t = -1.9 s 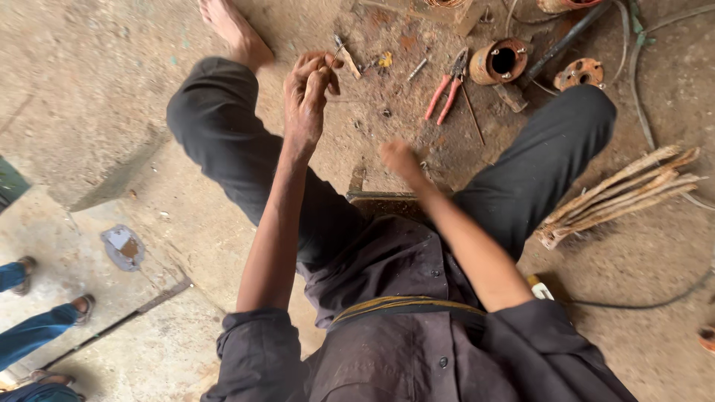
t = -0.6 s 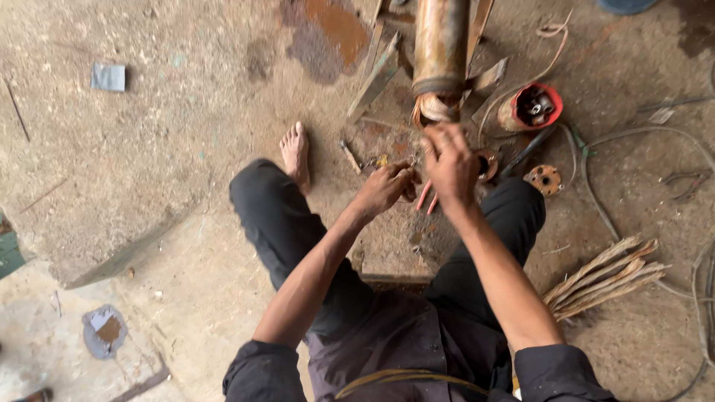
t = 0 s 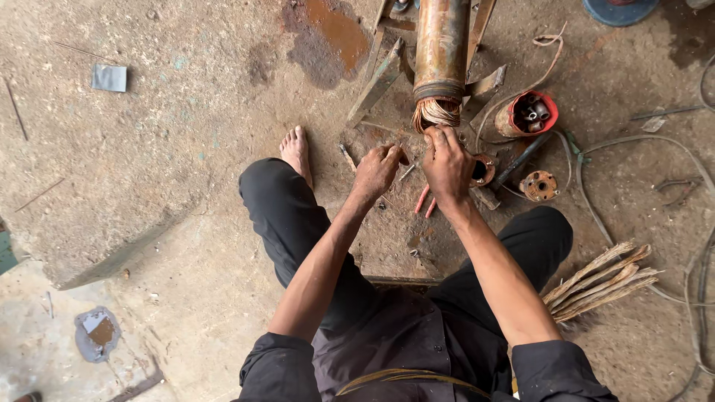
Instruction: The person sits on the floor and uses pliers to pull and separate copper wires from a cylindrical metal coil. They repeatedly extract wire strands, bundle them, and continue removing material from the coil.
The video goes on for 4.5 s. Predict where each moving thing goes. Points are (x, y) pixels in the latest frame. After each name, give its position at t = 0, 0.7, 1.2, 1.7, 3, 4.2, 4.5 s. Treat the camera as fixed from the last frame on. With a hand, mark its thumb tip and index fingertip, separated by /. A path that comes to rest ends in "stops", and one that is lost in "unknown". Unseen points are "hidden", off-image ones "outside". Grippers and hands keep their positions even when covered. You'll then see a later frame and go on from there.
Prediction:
bunch of thin copper wire strands: (391, 160) (373, 173) (382, 167) (395, 158) (430, 139) (437, 185) (450, 189)
left hand: (394, 151)/(402, 164) (407, 138)/(407, 143) (429, 133)/(420, 129) (404, 147)/(410, 130) (411, 111)/(409, 106) (417, 117)/(414, 109) (420, 120)/(417, 114)
right hand: (431, 142)/(429, 133) (435, 136)/(435, 134) (439, 141)/(436, 133) (430, 144)/(420, 133) (443, 196)/(432, 181) (452, 266)/(446, 256) (468, 285)/(461, 269)

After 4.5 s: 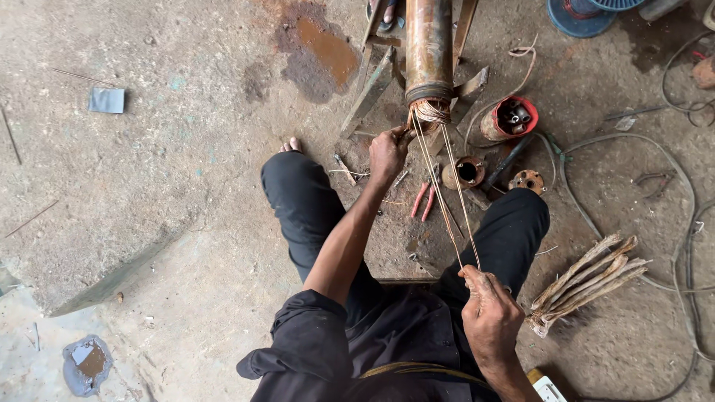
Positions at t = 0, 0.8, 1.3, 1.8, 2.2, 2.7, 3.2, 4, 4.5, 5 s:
bunch of thin copper wire strands: (447, 195) (467, 256) (422, 179) (392, 196) (405, 200) (407, 178) (412, 171) (403, 194) (402, 204) (403, 193)
left hand: (413, 135)/(409, 130) (390, 142)/(384, 136) (409, 161)/(411, 176) (393, 153)/(396, 167) (410, 164)/(415, 171) (407, 143)/(411, 172) (416, 160)/(411, 185) (414, 181)/(412, 194) (417, 182)/(414, 198) (435, 157)/(425, 170)
right hand: (474, 284)/(466, 268) (545, 337)/(533, 319) (454, 230)/(446, 230) (383, 268)/(382, 270) (423, 188)/(418, 189) (423, 157)/(418, 153) (417, 170)/(416, 155) (438, 158)/(442, 149) (456, 147)/(441, 140) (464, 138)/(459, 130)

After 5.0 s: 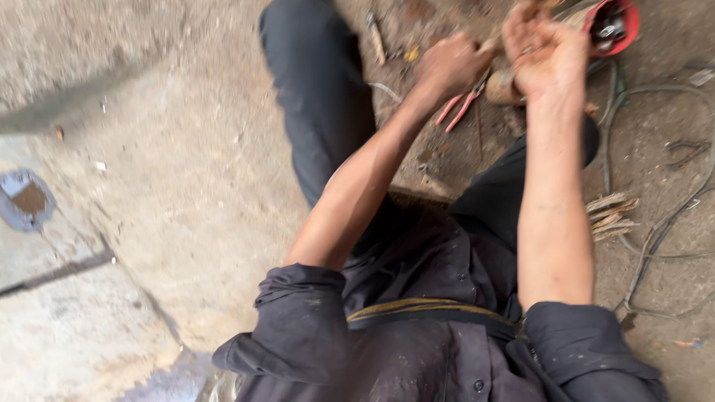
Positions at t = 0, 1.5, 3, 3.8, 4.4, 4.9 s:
left hand: (494, 44)/(469, 58) (479, 42)/(462, 70) (468, 35)/(448, 56) (486, 6)/(484, 7) (481, 4)/(477, 4) outside
right hand: (545, 24)/(540, 9) (513, 8)/(519, 10) (521, 18)/(514, 20) (514, 12)/outside (516, 10)/(511, 3) (528, 27)/(521, 17)

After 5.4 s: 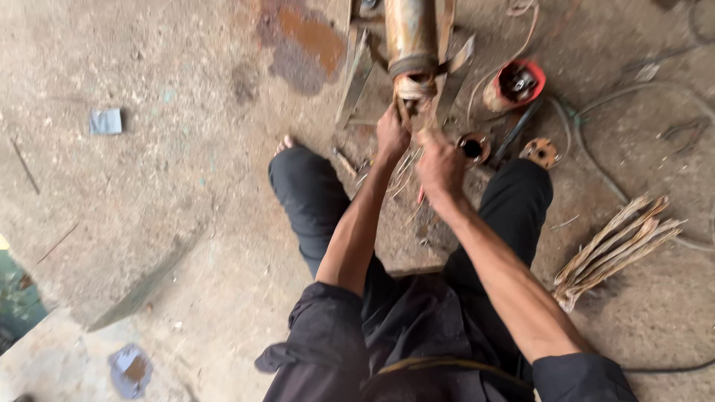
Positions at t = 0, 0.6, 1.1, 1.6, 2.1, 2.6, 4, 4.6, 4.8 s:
bunch of thin copper wire strands: (402, 168) (406, 158) (409, 152) (419, 148) (427, 161) (434, 170) (386, 183) (387, 157) (393, 150)
left hand: (407, 101)/(403, 94) (414, 94)/(417, 100) (424, 86)/(428, 99) (419, 85)/(426, 98) (416, 83)/(426, 86) (418, 78)/(425, 82) (390, 135)/(402, 152) (390, 126)/(388, 157) (391, 139)/(397, 158)
right hand: (431, 133)/(421, 132) (421, 111)/(424, 120) (429, 129)/(425, 128) (436, 185)/(433, 179) (440, 223)/(440, 216) (455, 258)/(455, 248) (414, 175)/(414, 178) (412, 130)/(410, 128) (409, 136)/(406, 134)

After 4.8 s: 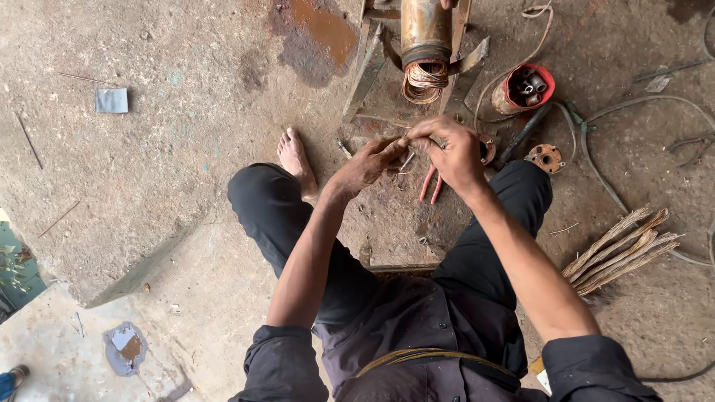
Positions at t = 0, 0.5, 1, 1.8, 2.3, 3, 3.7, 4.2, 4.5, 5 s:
bunch of thin copper wire strands: (402, 151) (412, 149) (410, 152) (397, 167) (352, 163) (345, 163) (340, 165) (357, 162) (370, 149) (376, 148)
left hand: (401, 139)/(406, 159) (411, 154)/(415, 151) (416, 150)/(421, 143) (410, 149)/(411, 162) (394, 138)/(393, 161) (392, 128)/(400, 145) (389, 124)/(401, 140) (414, 121)/(413, 123) (432, 106)/(425, 105) (432, 105)/(431, 107)
right hand: (419, 138)/(416, 135) (375, 178)/(439, 120) (382, 153)/(407, 133) (405, 168)/(406, 179) (434, 124)/(438, 117) (449, 106)/(449, 98) (430, 106)/(435, 100) (433, 105)/(436, 97) (433, 105)/(433, 97) (432, 112)/(433, 100)

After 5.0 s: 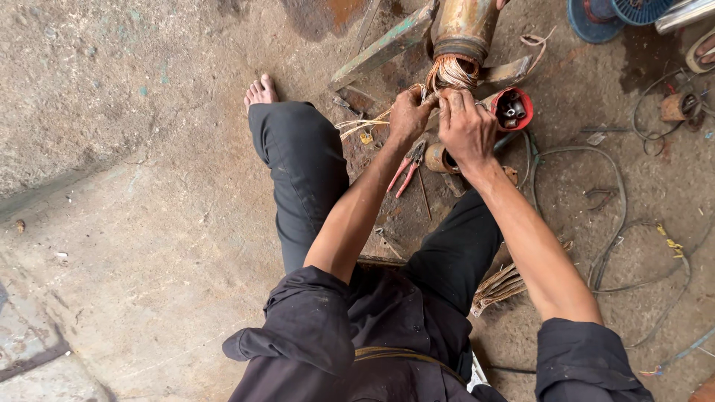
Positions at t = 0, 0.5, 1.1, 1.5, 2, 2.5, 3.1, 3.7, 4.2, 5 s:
bunch of thin copper wire strands: (369, 123) (371, 125) (369, 125) (370, 128) (370, 127) (370, 127) (373, 126) (377, 120) (368, 131) (356, 114)
loop of copper winding wire: (440, 84) (438, 85) (438, 92) (433, 92) (433, 94) (440, 105) (442, 90) (445, 108) (435, 116) (435, 99)
left hand: (437, 94)/(432, 96) (434, 94)/(427, 100) (432, 97)/(430, 98) (427, 102)/(435, 102) (437, 94)/(443, 96) (442, 90)/(442, 98) (439, 92)/(440, 101) (444, 86)/(445, 94) (429, 104)/(424, 116) (429, 86)/(407, 93)
right hand: (442, 100)/(446, 89) (446, 100)/(444, 94) (448, 122)/(438, 116) (445, 121)/(435, 113) (450, 105)/(439, 110) (451, 121)/(443, 129) (450, 124)/(441, 123) (438, 136)/(435, 128) (437, 145)/(432, 138) (425, 122)/(422, 124)

